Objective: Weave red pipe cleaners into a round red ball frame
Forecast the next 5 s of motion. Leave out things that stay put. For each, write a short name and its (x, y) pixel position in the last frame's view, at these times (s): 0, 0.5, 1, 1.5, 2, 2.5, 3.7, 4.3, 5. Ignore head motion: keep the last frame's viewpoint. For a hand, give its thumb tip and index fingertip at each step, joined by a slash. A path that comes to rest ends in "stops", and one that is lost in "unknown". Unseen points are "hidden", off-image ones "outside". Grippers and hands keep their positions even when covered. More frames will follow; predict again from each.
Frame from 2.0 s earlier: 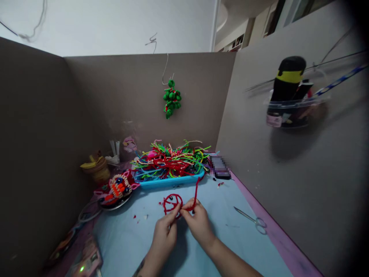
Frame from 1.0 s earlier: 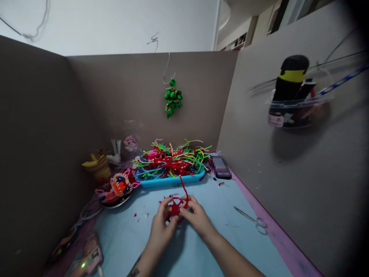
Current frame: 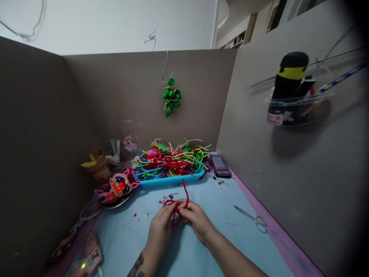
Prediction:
red pipe cleaner ball frame: (174, 211) (173, 212) (176, 210) (177, 205) (180, 201) (177, 206) (179, 216) (177, 207) (178, 210)
left hand: (171, 213)/(178, 204) (169, 213)/(177, 207) (172, 212)/(176, 206) (168, 208)/(170, 203) (174, 212)/(171, 200) (175, 211)/(171, 199) (179, 213)/(174, 203) stops
right hand: (178, 209)/(179, 213) (176, 211)/(178, 214) (180, 205)/(180, 210) (183, 203)/(182, 208) (185, 200)/(183, 204) (181, 204)/(180, 209) (194, 200)/(185, 196) (189, 205)/(183, 206) (179, 211)/(181, 210)

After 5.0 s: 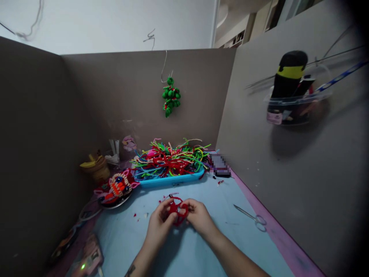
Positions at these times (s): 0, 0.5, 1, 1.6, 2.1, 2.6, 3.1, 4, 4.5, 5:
red pipe cleaner ball frame: (178, 210) (174, 208) (173, 206) (171, 205) (176, 209) (177, 211) (175, 209) (167, 202) (166, 204) (174, 210)
left hand: (178, 213)/(174, 200) (171, 205)/(167, 197) (171, 206)/(168, 197) (168, 205)/(164, 198) (176, 211)/(173, 200) (179, 213)/(174, 203) (177, 213)/(170, 201) (167, 204)/(159, 196) (162, 201)/(155, 196) (172, 207)/(164, 201)
right hand: (179, 211)/(181, 210) (179, 223)/(177, 198) (179, 219)/(170, 217) (171, 246)/(168, 258) (183, 209)/(179, 211) (183, 210)/(179, 214) (180, 213)/(174, 214) (177, 217)/(174, 206) (180, 215)/(176, 220) (184, 205)/(183, 206)

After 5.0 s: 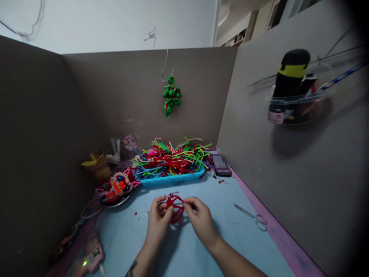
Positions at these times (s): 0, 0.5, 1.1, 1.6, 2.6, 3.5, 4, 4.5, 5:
left hand: (172, 205)/(165, 200) (169, 205)/(162, 199) (175, 207)/(169, 201) (177, 211)/(170, 205) (179, 211)/(173, 203) (177, 209)/(171, 200) (177, 213)/(179, 204) (174, 211)/(178, 203) (173, 212)/(179, 203)
right hand: (185, 204)/(183, 205) (192, 216)/(192, 213) (180, 213)/(175, 215) (182, 207)/(181, 211) (179, 208)/(185, 211) (184, 202)/(188, 210) (182, 203)/(186, 212) (175, 212)/(175, 208) (176, 213)/(176, 213)

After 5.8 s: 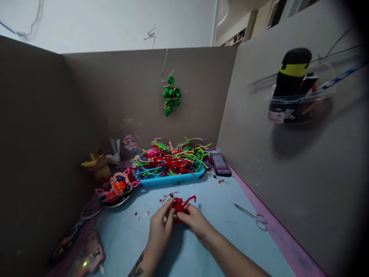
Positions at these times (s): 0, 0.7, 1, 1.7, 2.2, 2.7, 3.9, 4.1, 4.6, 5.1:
red pipe cleaner ball frame: (179, 209) (176, 202) (177, 202) (179, 201) (179, 204) (183, 205) (181, 218) (178, 217) stops
left hand: (172, 210)/(175, 200) (172, 210)/(171, 201) (165, 204)/(162, 198) (176, 208)/(173, 200) (170, 205)/(168, 205) (170, 204)/(169, 200) (178, 209)/(177, 208) (175, 206)/(173, 204) (177, 207)/(173, 196) (174, 205)/(169, 197)
right hand: (175, 214)/(175, 209) (178, 209)/(177, 204) (180, 209)/(178, 207) (177, 211)/(177, 208) (186, 202)/(189, 193) (186, 200)/(187, 197) (178, 217)/(180, 221) (179, 215)/(182, 222) (181, 213)/(179, 219) (180, 215)/(179, 223)

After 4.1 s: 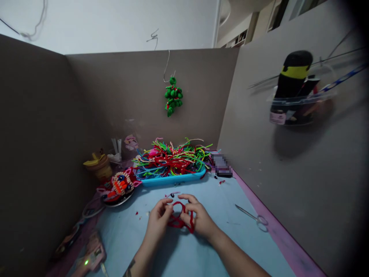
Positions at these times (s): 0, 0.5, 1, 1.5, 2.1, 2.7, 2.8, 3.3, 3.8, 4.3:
red pipe cleaner ball frame: (179, 216) (181, 215) (180, 216) (181, 217) (183, 216) (183, 227) stops
left hand: (176, 205)/(174, 203) (178, 207)/(174, 196) (175, 205)/(170, 197) (178, 209)/(170, 199) (181, 211)/(175, 206) (180, 211)/(172, 207) (181, 211)/(173, 208) (182, 216)/(174, 211) (184, 217)/(174, 212) (183, 216)/(178, 215)
right hand: (180, 215)/(183, 221) (182, 213)/(180, 219) (181, 215)/(180, 222) (180, 219)/(179, 227) (180, 214)/(180, 218) (183, 212)/(177, 215) (183, 212)/(176, 215) (183, 215)/(174, 216) (182, 215)/(176, 216) (185, 215)/(181, 216)

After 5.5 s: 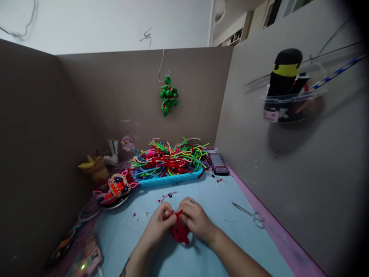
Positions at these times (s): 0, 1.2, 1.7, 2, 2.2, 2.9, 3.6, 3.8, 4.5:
red pipe cleaner ball frame: (180, 228) (174, 210) (176, 210) (180, 209) (180, 209) (177, 209) (178, 214) stops
left hand: (178, 215)/(171, 215) (170, 206)/(168, 196) (167, 203)/(169, 201) (171, 209)/(172, 208) (173, 212)/(170, 212) (171, 205)/(169, 208) (175, 207)/(175, 212) (176, 208)/(174, 205) (177, 211)/(177, 214)
right hand: (179, 214)/(177, 219) (191, 192)/(185, 193) (183, 201)/(185, 205) (184, 200)/(186, 203) (184, 200)/(185, 203) (184, 200)/(187, 205) (178, 211)/(179, 212) (179, 211)/(177, 214) (181, 211)/(178, 215)

